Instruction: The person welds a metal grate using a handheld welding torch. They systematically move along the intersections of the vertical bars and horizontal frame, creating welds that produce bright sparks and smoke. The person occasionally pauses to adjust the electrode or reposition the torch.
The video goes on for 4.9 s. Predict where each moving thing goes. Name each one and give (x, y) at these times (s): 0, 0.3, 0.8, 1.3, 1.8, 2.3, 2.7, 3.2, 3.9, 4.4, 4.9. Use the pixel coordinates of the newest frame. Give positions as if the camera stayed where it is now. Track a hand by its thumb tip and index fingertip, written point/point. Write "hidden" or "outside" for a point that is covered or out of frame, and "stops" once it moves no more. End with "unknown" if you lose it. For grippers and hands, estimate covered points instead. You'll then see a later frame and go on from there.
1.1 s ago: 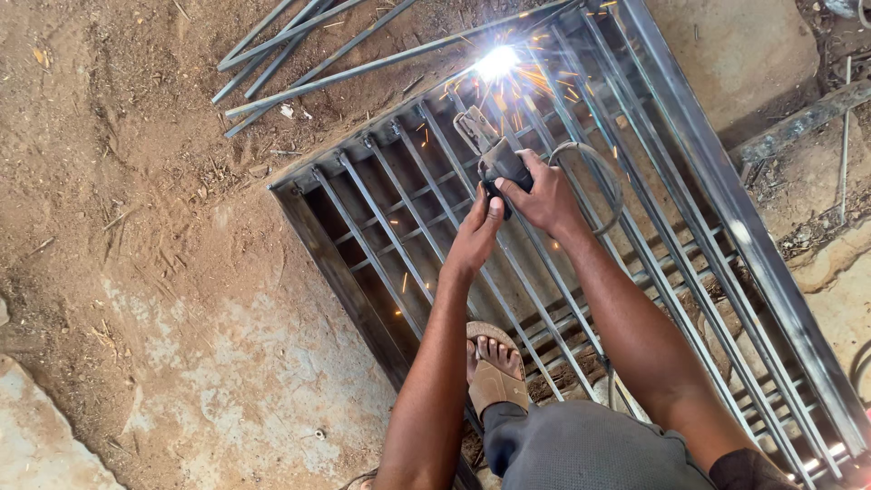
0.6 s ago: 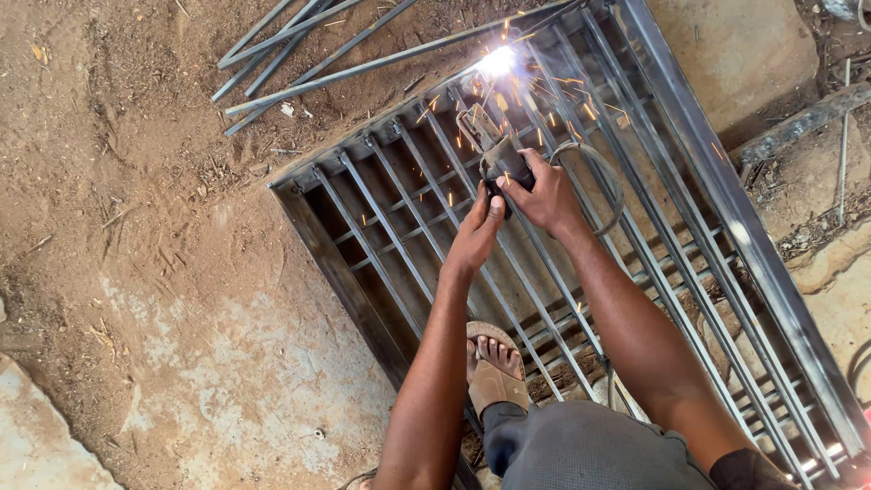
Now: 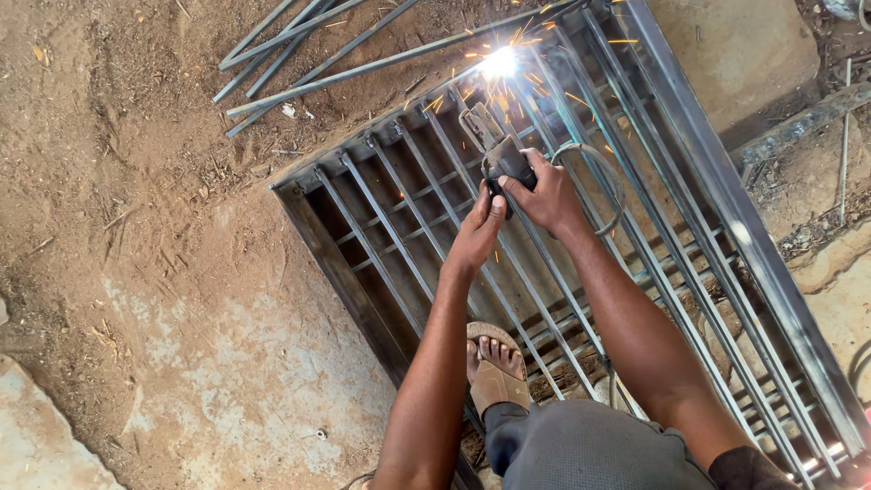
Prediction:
black welding electrode holder: (499, 152) (498, 152) (500, 151) (501, 152) (505, 152) (513, 153) (529, 128) (512, 135) (516, 123) (522, 120) (509, 114)
left hand: (501, 198)/(485, 182) (499, 199)/(482, 183) (500, 197)/(483, 181) (503, 200)/(484, 181) (507, 199)/(485, 179) (506, 198)/(486, 177) (443, 251)/(438, 230) (323, 324)/(320, 319) (353, 312)/(363, 313) (359, 299)/(361, 300) (357, 298)/(348, 297)
right hand: (502, 178)/(517, 155) (499, 179)/(515, 156) (500, 178)/(516, 157) (502, 177)/(517, 153) (504, 174)/(518, 151) (502, 172)/(510, 158) (526, 154)/(543, 131) (511, 155)/(526, 135) (513, 143)/(527, 129) (516, 139)/(531, 131) (504, 133)/(520, 125)

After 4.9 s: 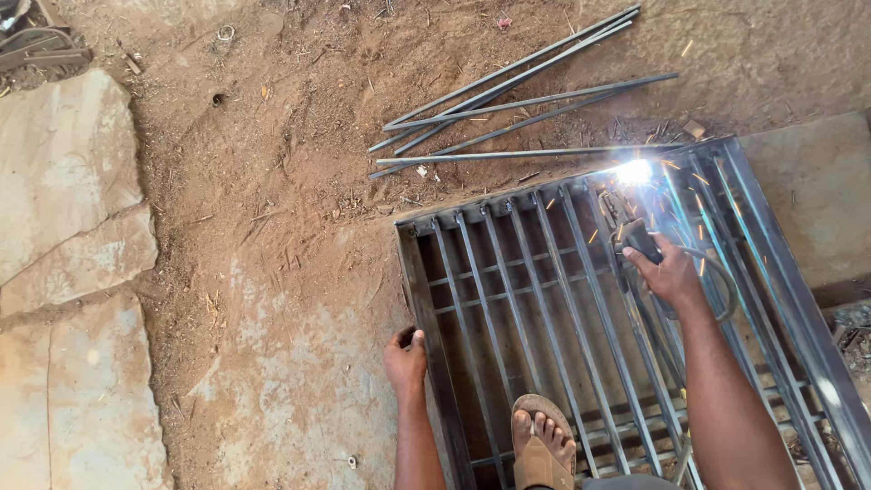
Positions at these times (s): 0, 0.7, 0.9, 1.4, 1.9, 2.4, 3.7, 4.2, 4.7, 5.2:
black welding electrode holder: (631, 234) (630, 229) (637, 229) (645, 224) (654, 223) (646, 213) (670, 201) (671, 200) (674, 202) (678, 204)
left hand: (420, 332)/(410, 327) (419, 327)/(409, 320) (420, 322)/(412, 315) (418, 319)/(410, 308) (418, 315)/(409, 305) (413, 315)/(403, 313) (408, 318)/(398, 309) stops
right hand: (622, 249)/(635, 246) (621, 243)/(635, 244) (626, 244)/(638, 243) (632, 235)/(647, 230) (639, 233)/(649, 228) (636, 230)/(670, 210) (649, 210)/(683, 193) (654, 211)/(678, 200) stops

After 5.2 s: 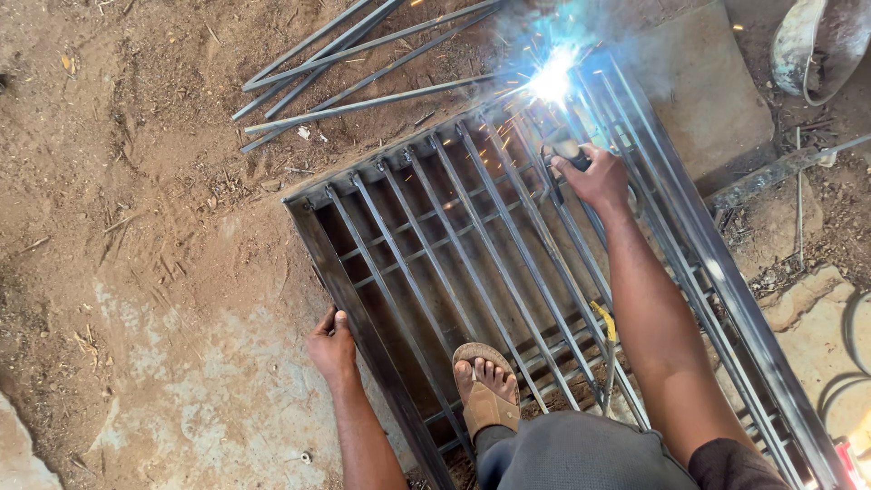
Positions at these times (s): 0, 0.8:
black welding electrode holder: (563, 146) (589, 125)
right hand: (547, 157)/(568, 147) (581, 147)/(608, 140)

